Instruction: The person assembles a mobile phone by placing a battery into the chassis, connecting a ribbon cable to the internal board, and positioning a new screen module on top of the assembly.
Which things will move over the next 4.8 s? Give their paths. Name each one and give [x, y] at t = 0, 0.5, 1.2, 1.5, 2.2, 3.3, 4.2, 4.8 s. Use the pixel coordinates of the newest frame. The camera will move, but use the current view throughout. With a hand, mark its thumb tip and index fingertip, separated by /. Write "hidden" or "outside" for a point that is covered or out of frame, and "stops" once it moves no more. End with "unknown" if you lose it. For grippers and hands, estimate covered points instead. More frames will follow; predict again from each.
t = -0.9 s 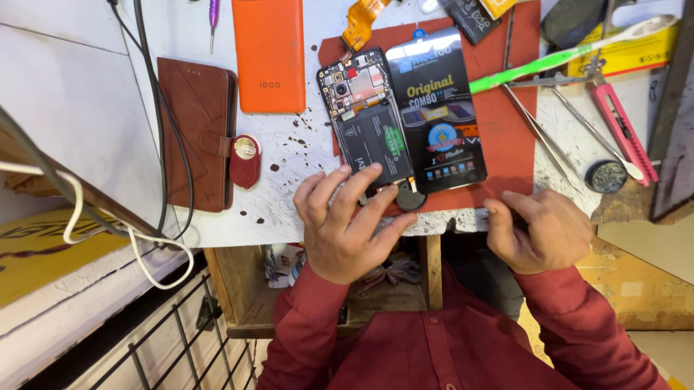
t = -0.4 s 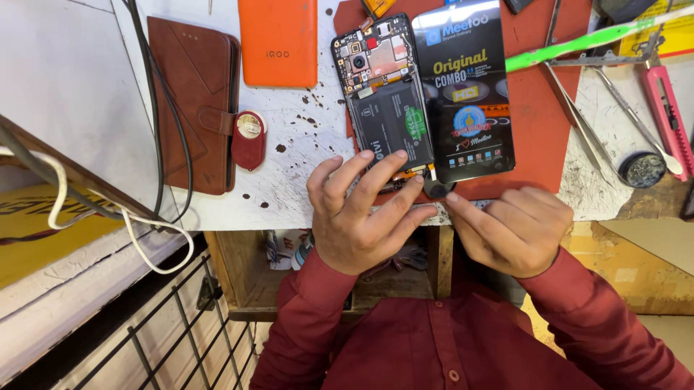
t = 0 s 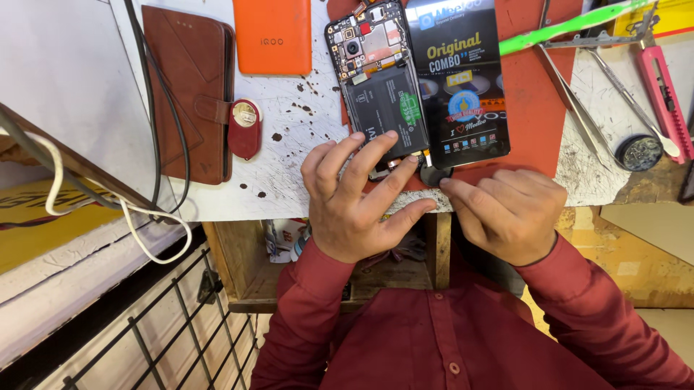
small round black cap: [435, 174] [434, 178] [436, 188] stops
left hand: [435, 201]/[410, 161] [441, 195]/[411, 160] [429, 213]/[407, 169] [438, 208]/[413, 170] [431, 216]/[397, 181] [435, 204]/[410, 172] [424, 200]/[409, 177] [431, 199]/[410, 169]

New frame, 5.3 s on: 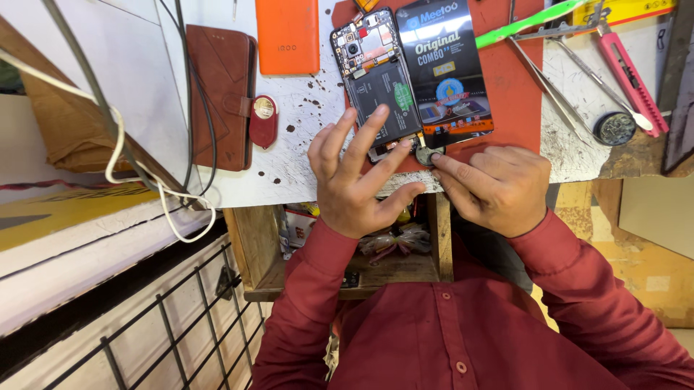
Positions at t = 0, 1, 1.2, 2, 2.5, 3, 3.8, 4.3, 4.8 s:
black phone battery with green logo: [384, 104] [384, 104] [384, 104] [384, 104] [384, 104] [384, 104] [378, 102] [371, 96] [301, 98]
small round black cap: [427, 156] [491, 151] stops
left hand: [424, 181]/[404, 144] [374, 48]/[373, 43] [376, 50]/[379, 45] [378, 52]/[382, 40] [347, 53]/[343, 48] [351, 55]/[337, 53] [376, 154]/[364, 81] [359, 130]/[355, 80] [290, 131]/[290, 103]
right hand: [440, 171]/[436, 160] [494, 171]/[498, 153] [493, 173]/[498, 156] [491, 169]/[496, 160] [492, 167]/[497, 159] stops

